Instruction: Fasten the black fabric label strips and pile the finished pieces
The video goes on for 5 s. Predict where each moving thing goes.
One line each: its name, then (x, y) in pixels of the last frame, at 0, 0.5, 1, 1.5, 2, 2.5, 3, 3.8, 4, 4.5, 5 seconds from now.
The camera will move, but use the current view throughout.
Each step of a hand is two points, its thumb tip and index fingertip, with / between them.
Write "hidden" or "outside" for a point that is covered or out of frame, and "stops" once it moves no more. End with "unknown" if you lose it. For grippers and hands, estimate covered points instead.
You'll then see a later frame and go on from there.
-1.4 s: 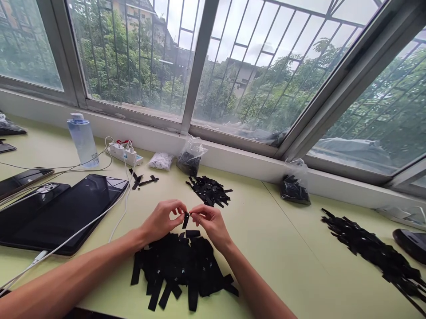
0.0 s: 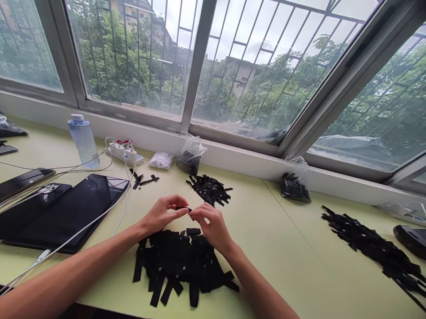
left hand: (188, 210)/(190, 209) (190, 215)/(190, 217) (188, 211)/(187, 212) (190, 215)/(188, 215) (190, 215)/(191, 214) (190, 216)/(194, 213) (189, 215)/(193, 216) (187, 214)/(190, 214) (176, 193)/(180, 190) (180, 206)/(182, 209) (178, 206)/(182, 210)
right hand: (194, 214)/(187, 217) (195, 215)/(187, 216) (194, 213)/(188, 215) (195, 212)/(191, 216) (194, 213)/(194, 217) (195, 215)/(201, 221) (196, 213)/(192, 210) (200, 216)/(196, 225) (207, 212)/(203, 220) (203, 216)/(197, 222) (202, 216)/(196, 223)

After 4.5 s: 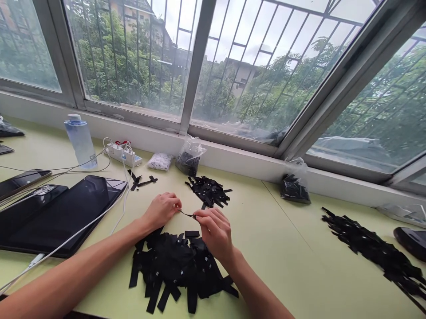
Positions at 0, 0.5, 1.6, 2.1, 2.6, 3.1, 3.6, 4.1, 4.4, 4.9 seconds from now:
black fabric label strip: (190, 215) (189, 217) (185, 218) (191, 217) (193, 218) (184, 222) (185, 225) (186, 232) (195, 225) (186, 199)
left hand: (178, 208)/(180, 211) (176, 209)/(180, 213) (186, 208)/(186, 208) (190, 214)/(191, 214) (191, 219)/(193, 216) (188, 217)/(191, 218) (189, 218)/(192, 220) (189, 220)/(190, 223) (191, 218)/(194, 217) (187, 217)/(193, 215)
right hand: (202, 218)/(196, 226) (201, 219)/(194, 226) (198, 220)/(192, 227) (198, 217)/(193, 223) (196, 218)/(193, 219) (194, 219)/(190, 218) (194, 220)/(191, 221) (196, 223)/(192, 224) (202, 217)/(196, 219) (215, 202)/(209, 191)

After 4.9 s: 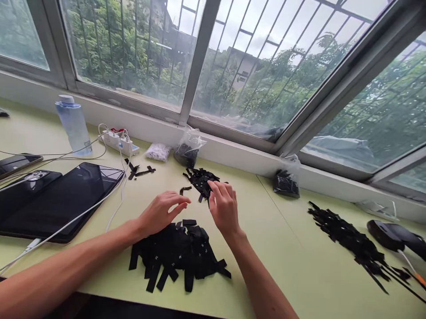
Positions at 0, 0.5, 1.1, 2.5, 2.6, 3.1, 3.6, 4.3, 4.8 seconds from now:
black fabric label strip: (185, 189) (179, 178) (185, 174) stops
black fabric label strip: (190, 222) (189, 222) (192, 215) (195, 201) (195, 201) (183, 203) (190, 203) (191, 203) (190, 207)
left hand: (187, 206)/(192, 204) (176, 198)/(179, 193) (192, 192)/(194, 192) (187, 207)/(191, 201) (186, 205)/(190, 202) (186, 200)/(186, 201) (189, 204)/(191, 205) stops
right hand: (214, 193)/(209, 182) (190, 223)/(188, 222) (190, 216)/(191, 218) (198, 201)/(197, 202) (198, 200)/(197, 201) (193, 203)/(194, 208) (193, 205)/(188, 205) stops

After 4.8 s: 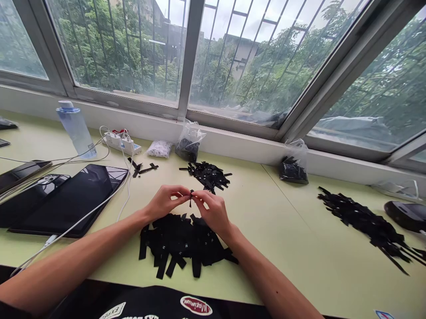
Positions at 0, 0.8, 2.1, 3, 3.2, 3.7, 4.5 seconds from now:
left hand: (191, 198)/(193, 197) (188, 196)/(190, 196) (185, 194)/(187, 197) (181, 194)/(183, 198) (181, 195)/(179, 198) (183, 193)/(188, 193) (190, 202)/(191, 199)

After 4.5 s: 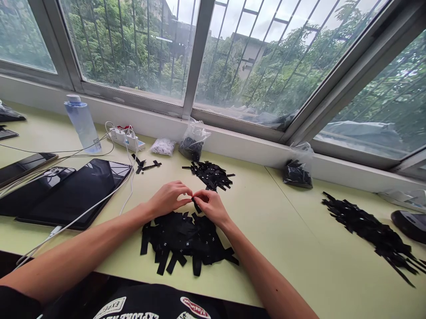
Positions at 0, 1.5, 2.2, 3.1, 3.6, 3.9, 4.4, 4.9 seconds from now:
black fabric label strip: (195, 203) (181, 180) (186, 183) (190, 188) (192, 190) (193, 191) (195, 191) (197, 194)
left hand: (192, 201)/(193, 198) (183, 177)/(183, 177) (185, 183)/(189, 181) (191, 188)/(195, 185) (193, 191)/(196, 188) (193, 192)/(197, 189) stops
right hand: (195, 199)/(191, 200) (182, 205)/(176, 210) (189, 204)/(184, 207) (197, 192)/(195, 189) (197, 192)/(194, 192) (196, 191)/(196, 192) (195, 192)/(197, 186) (197, 193)/(195, 195)

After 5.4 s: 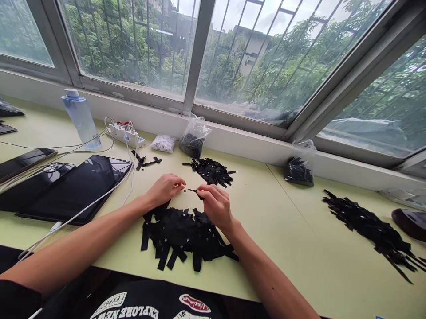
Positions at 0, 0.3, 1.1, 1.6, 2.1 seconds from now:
small metal buckle: (185, 191) (186, 190) (190, 185) (195, 189) hidden

